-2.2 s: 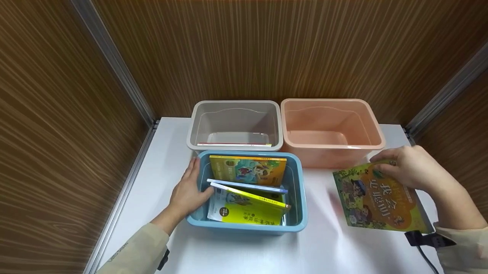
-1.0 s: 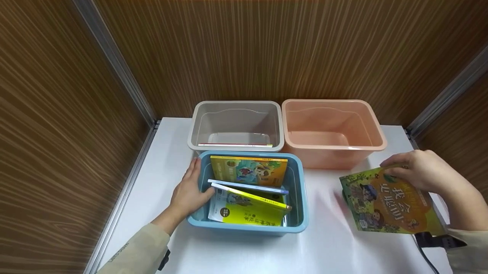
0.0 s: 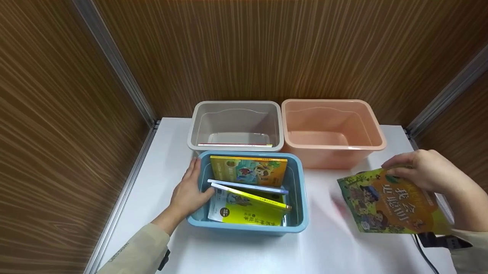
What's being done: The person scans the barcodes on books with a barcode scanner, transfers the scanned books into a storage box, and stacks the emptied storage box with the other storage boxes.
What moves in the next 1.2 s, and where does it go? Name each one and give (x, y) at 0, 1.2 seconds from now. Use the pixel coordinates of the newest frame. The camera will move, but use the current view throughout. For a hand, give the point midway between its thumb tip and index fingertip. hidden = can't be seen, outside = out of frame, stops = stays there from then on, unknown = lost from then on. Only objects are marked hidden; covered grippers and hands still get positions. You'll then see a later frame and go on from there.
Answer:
green and orange picture book: (392, 201) (306, 118)
right hand: (389, 168) (330, 93)

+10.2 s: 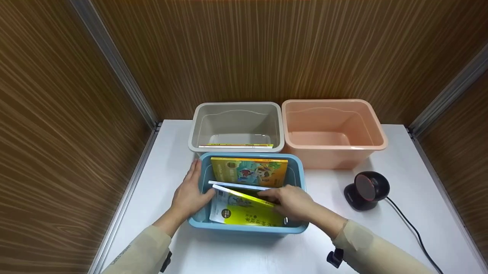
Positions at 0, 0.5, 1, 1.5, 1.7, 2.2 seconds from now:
yellow book with white band: (248, 209) (248, 208) (251, 207) (252, 203) (252, 202) (255, 192)
right hand: (268, 198) (269, 195) (270, 189) (273, 183) (272, 181) (280, 168)

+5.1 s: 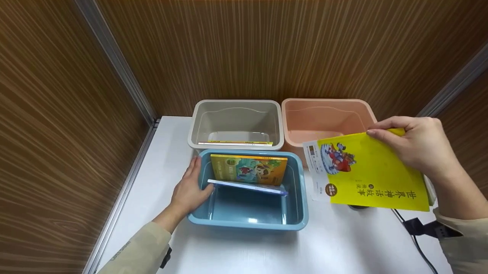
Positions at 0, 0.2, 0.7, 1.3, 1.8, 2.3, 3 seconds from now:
yellow book with white band: (365, 170) (369, 174) (377, 187) (383, 194) (385, 195) (388, 197) (370, 179)
right hand: (375, 129) (374, 133) (377, 146) (379, 155) (381, 156) (382, 160) (383, 143)

